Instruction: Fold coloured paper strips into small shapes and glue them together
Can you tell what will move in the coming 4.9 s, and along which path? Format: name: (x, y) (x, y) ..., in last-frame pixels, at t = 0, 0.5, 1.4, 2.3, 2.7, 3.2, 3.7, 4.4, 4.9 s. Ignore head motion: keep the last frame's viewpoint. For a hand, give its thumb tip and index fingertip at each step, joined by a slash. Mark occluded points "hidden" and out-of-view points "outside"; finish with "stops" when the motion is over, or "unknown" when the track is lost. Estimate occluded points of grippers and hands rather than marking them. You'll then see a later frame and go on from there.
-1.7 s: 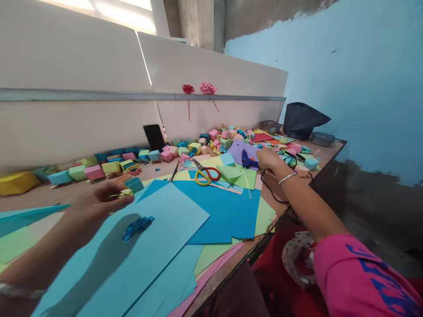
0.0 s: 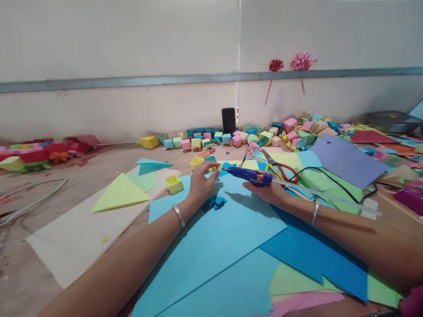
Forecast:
blue hot glue gun: (251, 176) (252, 176) (250, 176) (374, 107) (344, 163) (344, 170) stops
yellow zigzag folded paper strip: (215, 169) (216, 171) (216, 172) (212, 171) (209, 170) (216, 167) (241, 144) (191, 180) (192, 193)
small yellow paper box: (174, 184) (174, 184) (174, 184) (174, 184) (174, 184) (174, 184) (196, 162) (195, 185) (196, 192)
left hand: (218, 171)/(220, 167) (219, 173)/(222, 168) (220, 172)/(223, 168) (222, 170)/(218, 167) (222, 170)/(217, 166) (217, 169)/(214, 168) (207, 161)/(203, 153) (195, 200)/(193, 182) (197, 203)/(197, 190)
right hand: (244, 183)/(255, 186) (248, 184)/(256, 185) (249, 185)/(256, 186) (345, 132)/(349, 124) (355, 174)/(345, 159) (212, 169)/(214, 172) (240, 137)/(242, 137) (197, 177)/(196, 180) (198, 188)/(199, 196)

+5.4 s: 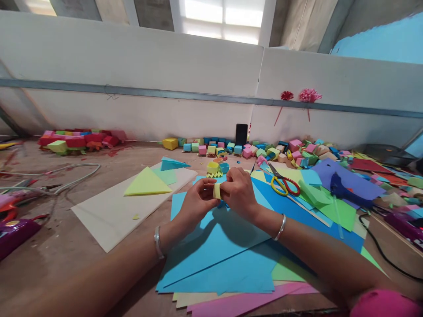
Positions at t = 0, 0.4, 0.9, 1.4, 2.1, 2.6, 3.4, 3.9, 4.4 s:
blue hot glue gun: (340, 187) (340, 187) (340, 187) (340, 187) (340, 187) (340, 187) (340, 187) (314, 171) (274, 147)
yellow zigzag folded paper strip: hidden hidden hidden hidden (217, 185) (201, 180) stops
small yellow paper box: (217, 191) (218, 191) (218, 191) (218, 191) (212, 187) (200, 186) (192, 181) (194, 184) (196, 184)
left hand: (221, 202)/(217, 185) (220, 201)/(217, 182) (219, 200)/(217, 184) (217, 200)/(217, 183) (211, 195)/(214, 182) (198, 192)/(200, 172) (210, 183)/(205, 179) (204, 184)/(204, 181) (204, 185)/(203, 182)
right hand: (221, 185)/(225, 193) (222, 186)/(227, 192) (222, 189)/(226, 193) (220, 188)/(226, 193) (218, 184)/(217, 184) (237, 166)/(230, 166) (366, 179)/(361, 175) unknown

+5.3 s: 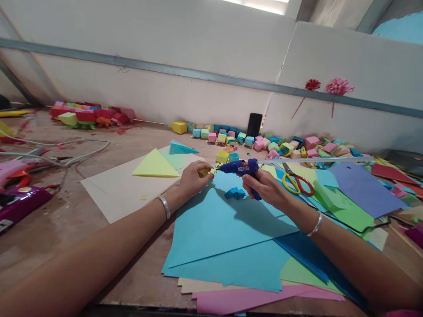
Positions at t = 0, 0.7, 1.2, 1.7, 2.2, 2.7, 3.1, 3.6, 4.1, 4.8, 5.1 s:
blue hot glue gun: (242, 168) (242, 169) (290, 144) (331, 172) (360, 193) stops
yellow zigzag folded paper strip: (213, 172) (213, 172) (213, 170) (213, 169) (213, 169) (216, 168) (224, 173) hidden hidden hidden hidden
small yellow paper box: (204, 173) (204, 172) (205, 171) (203, 169) (204, 171) (207, 171) (218, 174) hidden hidden hidden hidden
small light blue paper box: (234, 157) (234, 157) (234, 157) (234, 157) (234, 156) (233, 168) (232, 173) (231, 174) stops
left hand: (212, 175)/(213, 171) (214, 175)/(213, 170) (214, 173)/(212, 169) (213, 171)/(211, 167) (211, 172)/(212, 168) (214, 172)/(216, 167) (221, 177)/(222, 172) (224, 178)/(226, 177) (223, 178)/(227, 180) (225, 185)/(226, 184) (219, 186)/(225, 181)
right hand: (242, 176)/(248, 187) (241, 177)/(248, 188) (279, 152)/(281, 166) unknown

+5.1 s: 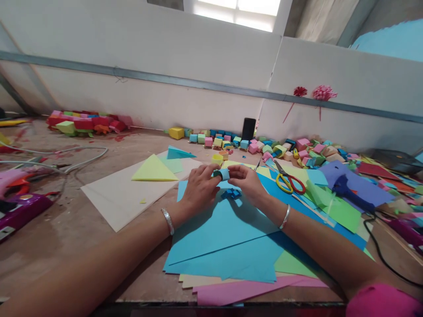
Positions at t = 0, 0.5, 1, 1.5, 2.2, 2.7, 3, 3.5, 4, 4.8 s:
small light blue paper box: (224, 174) (226, 176) (225, 178) (225, 181) (231, 170) (229, 170) (225, 173) (221, 176) (217, 178) (222, 176)
left hand: (216, 188)/(222, 183) (216, 188)/(226, 181) (218, 189)/(227, 184) (217, 190)/(222, 188) (221, 190)/(217, 164) (216, 184)/(215, 171) (212, 182)/(215, 171) (214, 185)/(219, 170) (211, 181)/(217, 167) (222, 184)/(222, 170)
right hand: (229, 183)/(228, 170) (235, 183)/(231, 170) (235, 184)/(230, 170) (232, 189)/(223, 175) (229, 179)/(230, 168) (230, 178)/(228, 165) (230, 179)/(224, 167) (229, 178)/(224, 172) (229, 184)/(221, 175) (234, 179)/(223, 172)

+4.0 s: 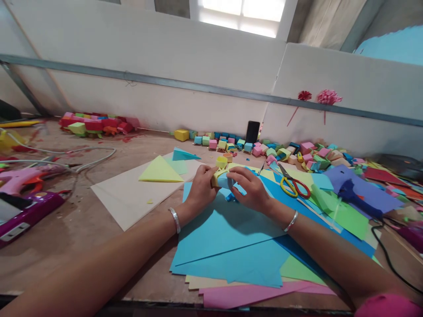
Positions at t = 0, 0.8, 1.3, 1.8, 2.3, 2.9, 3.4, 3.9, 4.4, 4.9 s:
blue hot glue gun: (350, 193) (350, 193) (350, 193) (350, 193) (350, 193) (350, 193) (368, 176) (400, 146) (259, 191) (264, 187)
small yellow paper box: (217, 178) (221, 178) (222, 179) (221, 177) (219, 181) (220, 189) (221, 183) (223, 191) (234, 209) (238, 202)
small light blue paper box: (224, 180) (228, 178) (228, 180) (226, 178) (224, 182) (218, 181) (219, 177) (223, 184) (238, 200) (247, 204)
left hand: (216, 183)/(222, 169) (227, 186)/(227, 172) (222, 184)/(228, 170) (223, 182)/(230, 172) (220, 181)/(226, 176) (223, 179)/(222, 169) (224, 187)/(222, 171) (234, 196)/(225, 179) (246, 217)/(242, 193) (252, 215)/(250, 197)
right hand: (234, 186)/(226, 177) (239, 181)/(228, 174) (227, 188)/(227, 172) (230, 182)/(226, 172) (235, 175)/(231, 175) (365, 159)/(353, 156) unknown

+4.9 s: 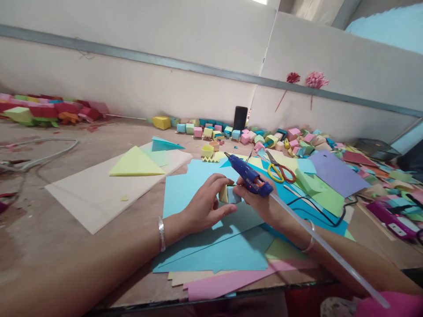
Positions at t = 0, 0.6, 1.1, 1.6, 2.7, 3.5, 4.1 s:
blue hot glue gun: (250, 176) (257, 181) (263, 181) (259, 183) stops
small yellow paper box: (223, 194) (212, 182) stops
small light blue paper box: (233, 195) (221, 181) (220, 180) (220, 178) (219, 179) stops
left hand: (238, 206)/(236, 187) (221, 185)/(223, 174) (222, 185)/(218, 170) (221, 183)/(219, 170) (222, 184)/(219, 172) (224, 188)/(219, 172) (225, 188)/(222, 174)
right hand: (234, 188)/(240, 187) (246, 188)/(257, 193) (255, 186)/(269, 193) (253, 187)/(268, 194) (253, 186)/(265, 194) (251, 187)/(262, 195) (255, 187)/(267, 195)

